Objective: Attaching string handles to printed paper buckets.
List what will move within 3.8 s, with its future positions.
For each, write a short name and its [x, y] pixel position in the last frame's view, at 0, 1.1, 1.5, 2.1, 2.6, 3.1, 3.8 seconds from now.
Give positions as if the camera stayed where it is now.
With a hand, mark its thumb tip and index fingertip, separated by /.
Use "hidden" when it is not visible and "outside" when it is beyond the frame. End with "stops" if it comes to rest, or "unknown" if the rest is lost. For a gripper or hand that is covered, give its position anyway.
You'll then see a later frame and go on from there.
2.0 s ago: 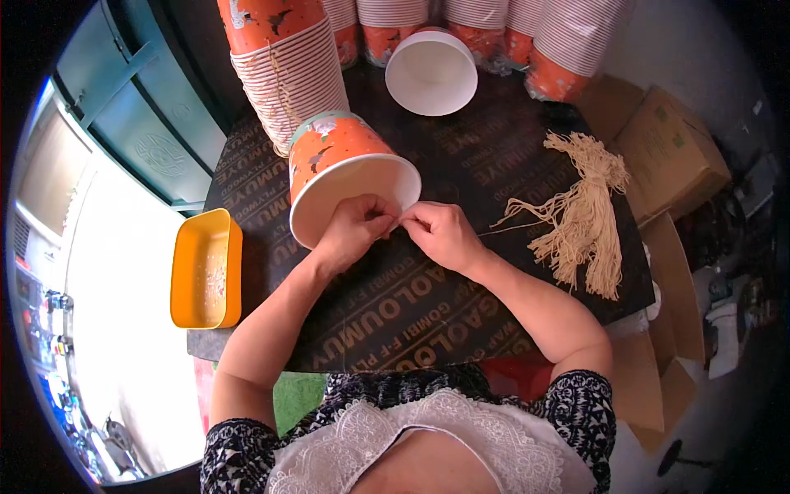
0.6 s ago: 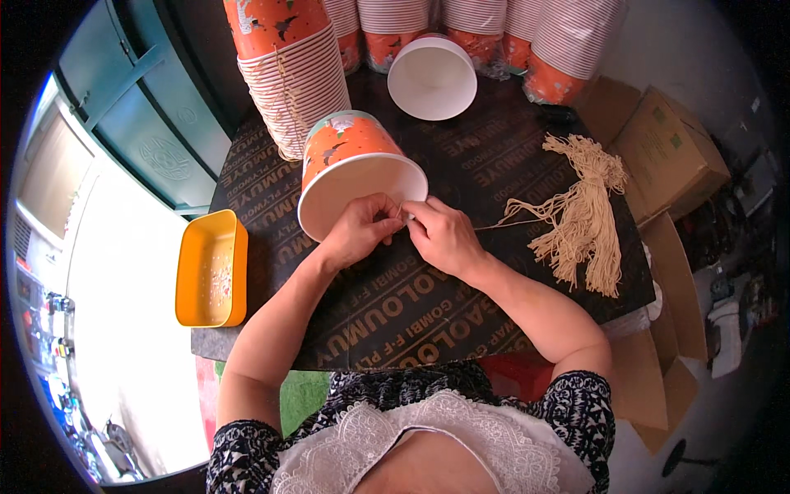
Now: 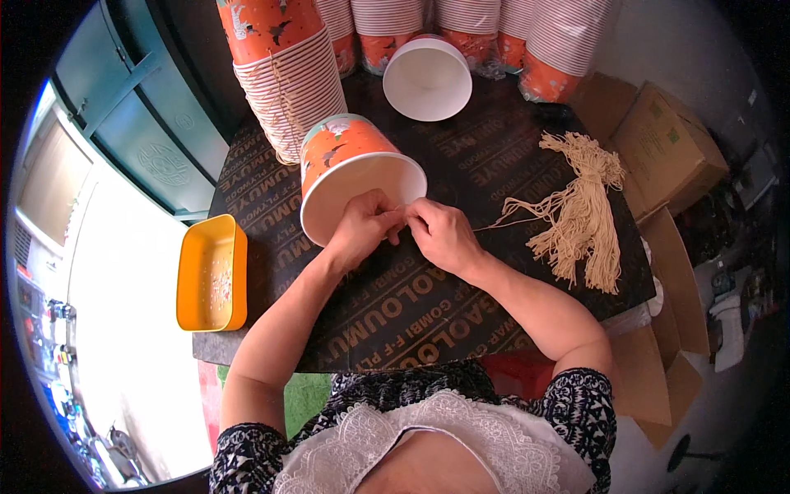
right hand: [410, 218]/[414, 216] [412, 212]/[405, 190] [414, 213]/[406, 191] [417, 214]/[412, 206] [413, 216]/[416, 211] [416, 230]/[417, 222] [416, 234]/[415, 226]

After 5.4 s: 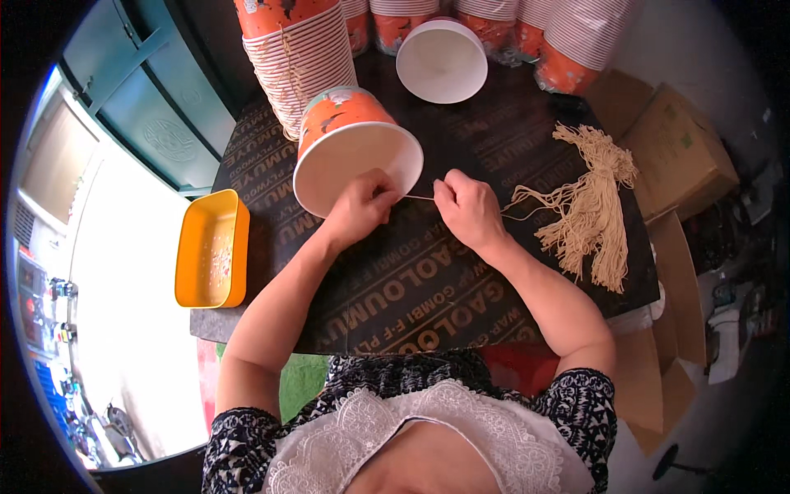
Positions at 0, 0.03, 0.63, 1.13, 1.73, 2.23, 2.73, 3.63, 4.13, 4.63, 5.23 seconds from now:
orange printed paper bucket: [354, 151] [354, 151] [364, 153] [365, 154] [354, 157] [347, 159] [362, 154] [363, 149] [370, 147] [367, 150] [360, 150]
beige string handle: [426, 198] [425, 198] [484, 204] stops
left hand: [397, 197]/[393, 199] [396, 196]/[393, 199] [405, 196]/[404, 202] [410, 189]/[409, 199] [402, 195]/[400, 186] [426, 326]/[447, 293] [414, 356]/[430, 332] [209, 220]/[205, 236] [201, 227]/[209, 204] [312, 207]/[306, 203] [378, 201]/[387, 187]
right hand: [434, 190]/[446, 195] [434, 190]/[447, 194] [417, 198]/[425, 185] [418, 199]/[422, 183] [414, 193]/[418, 191] [409, 194]/[414, 197] [408, 195]/[415, 197] [416, 197]/[421, 197] [417, 198]/[422, 197] [413, 199]/[417, 197] [421, 197]/[420, 190]

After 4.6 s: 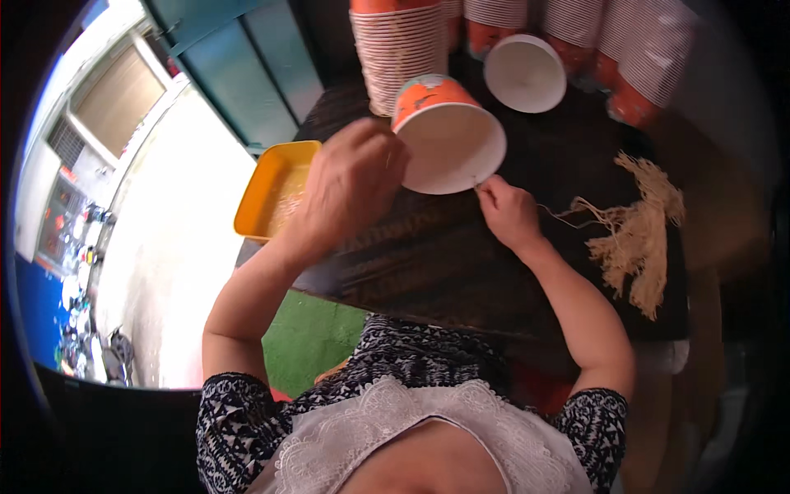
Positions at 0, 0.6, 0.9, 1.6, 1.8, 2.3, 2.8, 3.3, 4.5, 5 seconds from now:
orange printed paper bucket: [447, 136] [440, 135] [441, 136] [446, 136] [446, 135] [447, 136] [445, 138] [426, 159] [433, 155] [431, 154]
beige string handle: [546, 207] [543, 210] [552, 217] [551, 214] [558, 219] [556, 219] [549, 210] [552, 213] [549, 226] [549, 225]
left hand: [398, 162]/[393, 158] [448, 184]/[459, 173] [462, 193]/[468, 182] [476, 196]/[478, 184] [476, 193]/[474, 185] [474, 191]/[474, 187] [469, 187]/[464, 186] [461, 189]/[452, 192] [465, 199]/[466, 199] [466, 197]/[467, 197]
right hand: [480, 189]/[483, 188] [488, 189]/[488, 183] [490, 207]/[497, 201] [491, 195]/[494, 191] [503, 200]/[498, 195] [482, 196]/[495, 197] [487, 201]/[491, 199] [487, 199]/[491, 196] [483, 194]/[488, 187] [482, 193]/[484, 187]

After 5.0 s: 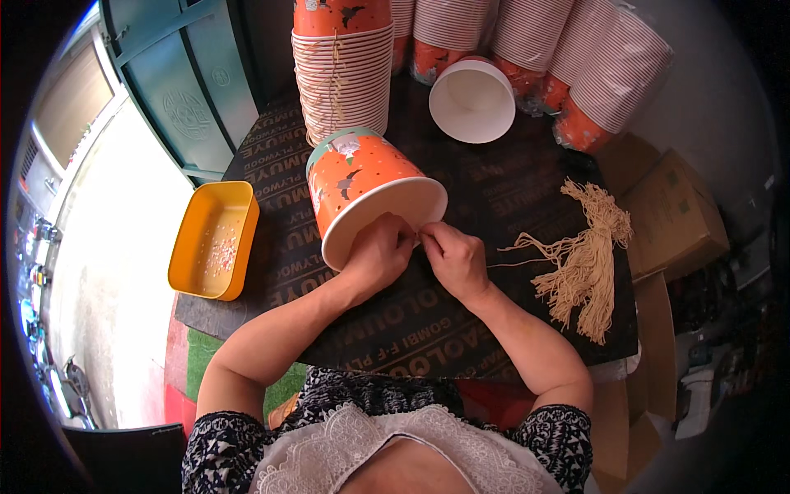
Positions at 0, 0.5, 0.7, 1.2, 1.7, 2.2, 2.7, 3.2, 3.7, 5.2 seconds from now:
orange printed paper bucket: [372, 194] [372, 194] [373, 193] [375, 193] [375, 192] [371, 194] [372, 193] [371, 192] [383, 187] [351, 100]
beige string handle: [495, 266] [493, 266] [492, 266] [494, 266] [494, 266] [508, 265] [440, 235] [431, 246] [433, 249] [407, 228]
left hand: [408, 239]/[409, 239] [409, 239]/[409, 236] [409, 239]/[409, 237] [407, 234]/[404, 233] [411, 241]/[409, 241] [406, 239]/[406, 239] [403, 241]/[402, 240] [398, 235]/[397, 233] [403, 232]/[401, 233] [354, 144]/[381, 144]
right hand: [425, 235]/[428, 229] [423, 241]/[424, 233] [424, 240]/[424, 233] [421, 239]/[421, 233] [422, 236]/[422, 230] [433, 240]/[436, 232] [457, 234]/[452, 231] [453, 243]/[445, 244] [428, 227]/[437, 231] [425, 236]/[427, 237]

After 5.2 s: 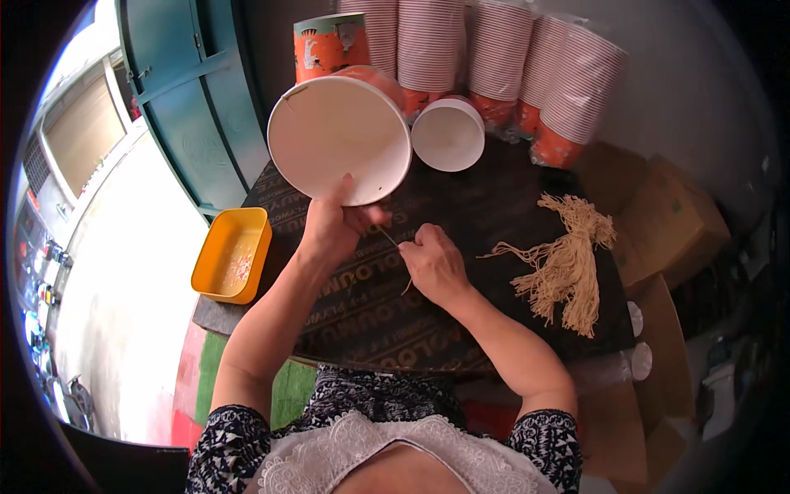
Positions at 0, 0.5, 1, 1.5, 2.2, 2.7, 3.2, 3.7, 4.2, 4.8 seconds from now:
orange printed paper bucket: [341, 138] [375, 180] [360, 190] [362, 190] [369, 191] [370, 190] [374, 190] [376, 191] [372, 189] [369, 191]
beige string handle: [391, 240] [350, 191] [402, 263] [389, 273] [372, 268] [369, 263] [370, 259] [371, 261] [367, 262] [365, 256]
left hand: [344, 172]/[366, 172] [373, 213]/[390, 218] [364, 222]/[382, 222] [369, 225]/[393, 238] [373, 232]/[409, 247] [371, 232]/[407, 245] [371, 233]/[410, 245] [372, 236]/[409, 250] [370, 236]/[403, 249] [366, 235]/[400, 248]
right hand: [410, 249]/[411, 250] [463, 212]/[458, 205] [450, 220]/[450, 197] [428, 236]/[434, 202] [416, 255]/[425, 206] [418, 254]/[427, 202] [418, 257]/[422, 205] [414, 263]/[421, 204] [415, 259]/[417, 218] [418, 247]/[422, 248]

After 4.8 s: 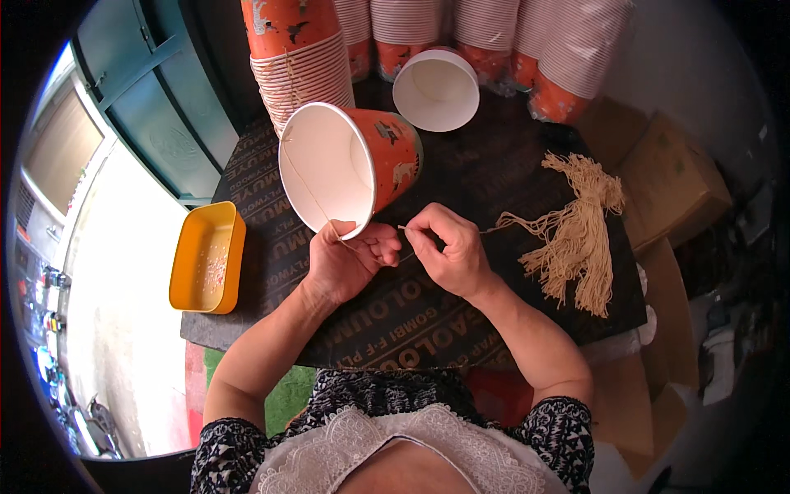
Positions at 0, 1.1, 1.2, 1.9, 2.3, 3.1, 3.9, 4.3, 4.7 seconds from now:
orange printed paper bucket: [347, 167] [367, 174] [367, 175] [368, 176] [366, 176] [350, 173] [379, 170] [356, 194] [344, 203]
beige string handle: [349, 247] [362, 253] [361, 253] [363, 254] [361, 254] [346, 222] [379, 275] [373, 270] [381, 262]
left hand: [349, 220]/[390, 231] [361, 222]/[401, 232] [362, 222]/[401, 232] [364, 224]/[404, 228] [364, 224]/[402, 226] [370, 230]/[399, 226] [413, 260]/[411, 277] [389, 245]/[392, 235] [386, 244]/[384, 239]
right hand: [412, 230]/[416, 232] [409, 238]/[415, 245] [409, 238]/[415, 245] [405, 237]/[418, 245] [404, 239]/[417, 246] [409, 233]/[417, 233] [420, 216]/[417, 234] [407, 230]/[406, 245] [400, 235]/[400, 247]

